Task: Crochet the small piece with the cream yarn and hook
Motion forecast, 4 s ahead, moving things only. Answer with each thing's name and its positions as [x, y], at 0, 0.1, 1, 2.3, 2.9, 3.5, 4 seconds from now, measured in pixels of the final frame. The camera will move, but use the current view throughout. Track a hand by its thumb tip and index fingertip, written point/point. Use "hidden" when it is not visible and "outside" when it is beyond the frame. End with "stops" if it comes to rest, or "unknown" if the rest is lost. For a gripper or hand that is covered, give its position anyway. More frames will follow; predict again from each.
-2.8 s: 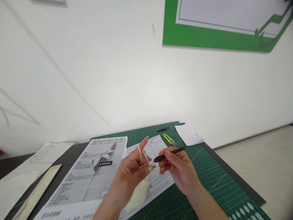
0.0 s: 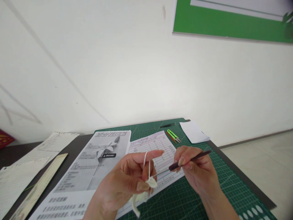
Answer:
dark brown crochet hook: [184, 163] [184, 163] [184, 159] [174, 153] [176, 150] stops
small cream crochet piece: [149, 184] [149, 184] [149, 171] [150, 165] [159, 160] stops
left hand: [150, 189]/[161, 154] [150, 188]/[161, 154] [156, 171]/[158, 146] [163, 165]/[158, 144] [166, 161]/[162, 144] [164, 157]/[159, 142] [159, 159]/[159, 147]
right hand: [186, 164]/[184, 164] [186, 163]/[184, 163] [186, 161]/[184, 160] [174, 150]/[170, 152] [167, 153]/[166, 150] [161, 159]/[163, 151] [164, 157]/[166, 151]

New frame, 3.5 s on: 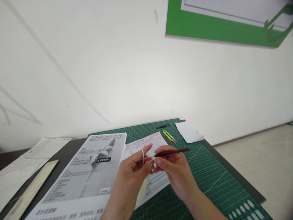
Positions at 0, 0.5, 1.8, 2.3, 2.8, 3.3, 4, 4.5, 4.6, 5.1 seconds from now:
small cream crochet piece: [152, 164] [153, 163] [153, 166] [153, 166] [150, 166] [145, 168] [148, 166] [148, 166] [148, 167] [149, 165]
left hand: [158, 159]/[153, 144] [153, 161]/[153, 149] [158, 167]/[152, 144] [157, 169]/[153, 144] [154, 167]/[151, 143] [151, 172]/[151, 144] [153, 166]/[150, 140] [152, 166]/[148, 139] [151, 167]/[148, 139] [150, 168]/[147, 139]
right hand: [155, 161]/[157, 153] [158, 159]/[160, 153] [155, 163]/[158, 157] [163, 154]/[161, 152] [162, 153]/[159, 151] [161, 156]/[160, 154] [163, 153]/[161, 150] [164, 152]/[162, 149] [163, 153]/[162, 149] [165, 153]/[162, 150]

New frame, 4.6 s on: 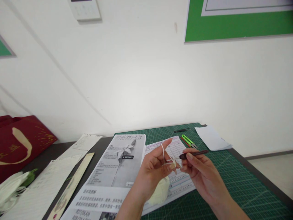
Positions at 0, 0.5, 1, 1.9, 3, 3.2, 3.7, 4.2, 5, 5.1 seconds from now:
dark brown crochet hook: [190, 155] [193, 154] [195, 155] [195, 154] [204, 181] [197, 164] [200, 161] [209, 162] [226, 174] [235, 185]
small cream crochet piece: [174, 165] [176, 163] [177, 164] [176, 162] [173, 162] [174, 163] [177, 174] [178, 178] [176, 177] [176, 176]
left hand: [177, 166]/[172, 140] [176, 166]/[172, 140] [177, 168]/[173, 140] [177, 163]/[168, 136] [178, 161]/[168, 137] [178, 165]/[169, 136] [183, 179]/[178, 144] [184, 184]/[181, 147] [182, 179]/[179, 147] [181, 178]/[179, 146]
right hand: [187, 155]/[185, 151] [190, 154]/[187, 152] [194, 155]/[189, 154] [193, 153]/[188, 152] [187, 176]/[189, 169] [194, 167]/[191, 162] [200, 158]/[195, 161] [212, 159]/[206, 164] [220, 179]/[210, 177] [220, 192]/[207, 186]

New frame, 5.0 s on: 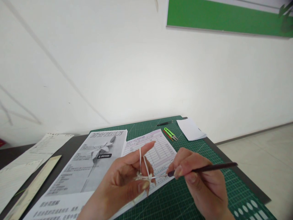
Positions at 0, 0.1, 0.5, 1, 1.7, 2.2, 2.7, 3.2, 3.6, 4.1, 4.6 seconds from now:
dark brown crochet hook: [195, 170] [201, 183] [163, 180] [184, 185] [176, 184] [164, 181] [157, 170] [191, 175] [191, 163] [190, 166] [178, 154]
small cream crochet piece: [145, 179] [145, 178] [142, 166] [142, 162] [142, 163] [143, 163] [142, 160] [147, 166] [150, 179] [150, 188] [153, 172]
left hand: [150, 182]/[153, 143] [150, 181]/[153, 143] [149, 163]/[147, 141] [147, 160]/[141, 140] [148, 164]/[140, 135] [146, 165]/[145, 137] [146, 156]/[140, 140] [151, 164]/[143, 136] [156, 178]/[155, 143] [154, 196]/[161, 154] [159, 174]/[155, 143]
right hand: [189, 176]/[179, 176] [187, 192]/[175, 187] [167, 194]/[158, 193] [171, 178]/[164, 176] [165, 180]/[158, 179] [163, 201]/[154, 188] [163, 184]/[155, 178] [178, 176]/[170, 172] [187, 165]/[180, 165] [190, 167]/[181, 171] [176, 149]/[174, 156]

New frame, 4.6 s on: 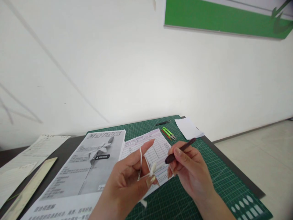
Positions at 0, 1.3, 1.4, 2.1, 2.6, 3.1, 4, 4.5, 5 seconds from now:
dark brown crochet hook: [177, 153] [172, 153] [173, 152] [172, 151] [170, 156] [167, 152] [176, 158] [178, 165] [179, 163]
small cream crochet piece: [152, 172] [142, 167] [142, 167] [142, 167] [147, 161] [153, 161] [152, 166] [153, 183] [155, 185]
left hand: [158, 174]/[154, 142] [155, 163]/[143, 140] [157, 165]/[146, 142] [157, 167]/[151, 146] [156, 159]/[149, 144] [149, 156]/[146, 143] [151, 156]/[152, 147] [161, 165]/[163, 155] [156, 169]/[158, 150]
right hand: [175, 148]/[173, 155] [170, 148]/[168, 154] [172, 148]/[169, 154] [170, 146]/[169, 153] [158, 161]/[160, 156] [156, 159]/[156, 152] [155, 171]/[159, 163] [159, 186]/[162, 177] [164, 185]/[169, 174]

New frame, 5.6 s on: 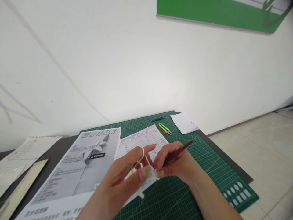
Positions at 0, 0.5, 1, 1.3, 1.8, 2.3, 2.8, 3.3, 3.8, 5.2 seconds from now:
dark brown crochet hook: [174, 156] [174, 156] [170, 147] [168, 149] [170, 149] [169, 150] [165, 151] [165, 150] [166, 151] [166, 155]
small cream crochet piece: [150, 174] [149, 172] [150, 174] [150, 181] [150, 184] [150, 181] [151, 168] [145, 163] [146, 165] [147, 174]
left hand: [152, 164]/[157, 149] [155, 170]/[156, 144] [154, 174]/[154, 142] [156, 182]/[157, 145] [157, 185]/[157, 147] [156, 181]/[156, 144] [158, 171]/[152, 137] [153, 161]/[145, 133] [155, 163]/[148, 135] [149, 165]/[150, 144]
right hand: [155, 179]/[160, 167] [156, 176]/[159, 166] [164, 148]/[163, 154] [164, 145]/[162, 156] [165, 147]/[163, 158] [164, 148]/[163, 159] [162, 150]/[157, 156] [152, 159]/[152, 156] [155, 160]/[155, 157] [158, 161]/[157, 159]

